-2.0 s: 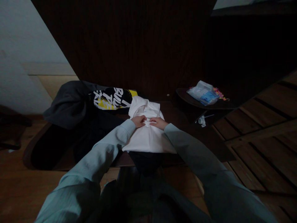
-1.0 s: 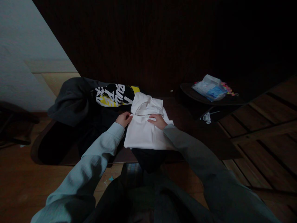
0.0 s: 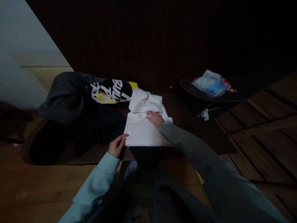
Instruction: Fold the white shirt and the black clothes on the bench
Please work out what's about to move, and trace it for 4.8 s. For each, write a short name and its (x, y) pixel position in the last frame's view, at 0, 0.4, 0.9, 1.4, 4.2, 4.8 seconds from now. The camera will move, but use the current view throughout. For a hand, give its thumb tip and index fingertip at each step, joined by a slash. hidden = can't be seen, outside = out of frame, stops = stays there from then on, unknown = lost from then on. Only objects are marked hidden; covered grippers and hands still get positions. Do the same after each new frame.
white shirt: (148, 120) (149, 119) (149, 121) (149, 121) (152, 134) (151, 135)
left hand: (125, 138)/(128, 136) (125, 140)/(128, 136) (124, 141)/(126, 137) (123, 141)/(127, 138) (135, 131)/(137, 131) (134, 141)/(130, 140)
right hand: (146, 117)/(146, 115) (170, 133)/(167, 125) (178, 147)/(178, 146) (177, 143)/(178, 143) (171, 133)/(170, 133) (172, 143)/(172, 139)

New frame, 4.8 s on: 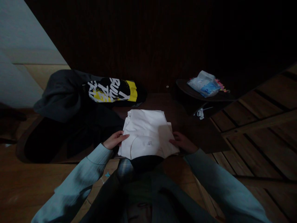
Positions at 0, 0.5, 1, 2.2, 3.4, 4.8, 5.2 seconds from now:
left hand: (131, 139)/(127, 137) (132, 116)/(131, 115) (132, 111)/(128, 108) (127, 108)/(128, 108) (126, 108)/(127, 105) (125, 107)/(123, 105) (126, 108)/(126, 107)
right hand: (168, 141)/(169, 136) (165, 121)/(168, 120) (162, 113)/(164, 113) (164, 112)/(165, 110) (165, 113)/(165, 111) (165, 112)/(164, 111) (168, 112)/(169, 110)

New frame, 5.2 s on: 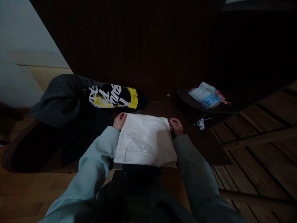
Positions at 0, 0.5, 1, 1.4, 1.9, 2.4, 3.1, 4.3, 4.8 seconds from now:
left hand: (126, 115)/(126, 113) (129, 121)/(127, 115) (128, 134)/(129, 130) (118, 136)/(120, 134) (123, 138)/(119, 142) (127, 144)/(124, 140) (118, 143)/(118, 143) (122, 161)/(129, 152) (123, 160)/(130, 153)
right hand: (169, 121)/(170, 119) (169, 127)/(169, 126) (167, 138)/(167, 138) (169, 143)/(170, 139) (169, 144)/(169, 141) (168, 146)/(169, 140) (175, 148)/(175, 144) (174, 156)/(173, 151) (171, 160)/(164, 156)

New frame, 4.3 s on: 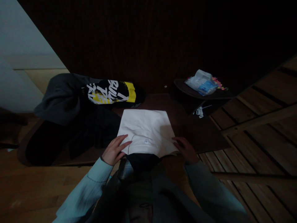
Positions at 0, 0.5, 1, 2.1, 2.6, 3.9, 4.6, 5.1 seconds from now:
white shirt: (146, 132) (146, 131) (146, 131) (158, 106) (171, 120) (166, 106) stops
left hand: (125, 150)/(131, 142) (125, 149)/(132, 143) (121, 148)/(131, 139) (153, 119)/(153, 117) (172, 145)/(176, 131) (153, 126)/(157, 116) (148, 118)/(152, 116) (127, 113)/(130, 111)
right hand: (174, 142)/(172, 138) (170, 146)/(164, 143) (172, 152)/(161, 146) (183, 99)/(178, 98) (194, 108)/(188, 102) (174, 121)/(170, 115) (143, 138)/(142, 132) (136, 144)/(138, 144)

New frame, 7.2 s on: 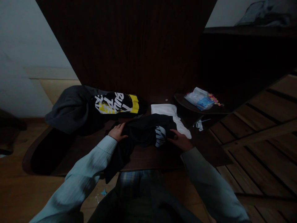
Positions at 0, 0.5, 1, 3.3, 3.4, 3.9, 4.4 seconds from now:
black garment with pale print: (142, 131) (135, 135) (125, 134) (137, 138) (139, 137) (142, 142) (147, 135)
left hand: (126, 136)/(126, 124) (112, 127)/(116, 124) (144, 156)/(146, 148) (132, 132)/(131, 131) (127, 129)/(126, 128) (118, 128)/(120, 126) (144, 154)/(144, 140)
right hand: (168, 139)/(169, 131) (167, 139)/(165, 140) (163, 143)/(163, 137) unknown

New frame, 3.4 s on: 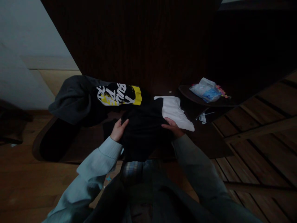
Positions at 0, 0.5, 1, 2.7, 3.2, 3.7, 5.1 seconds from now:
black garment with pale print: (142, 129) (144, 133) (149, 127) (150, 130) (139, 133) (134, 136) (137, 131)
left hand: (130, 120)/(129, 119) (121, 119)/(123, 118) (147, 144)/(147, 131) (111, 115)/(111, 115) (110, 118)/(106, 120) (103, 117)/(101, 116) (114, 140)/(115, 132)
right hand: (160, 125)/(158, 121) (167, 126)/(164, 124) (161, 123)/(161, 110) (192, 117)/(189, 117) (167, 132)/(169, 127) (168, 141)/(168, 143) (162, 139)/(164, 141)

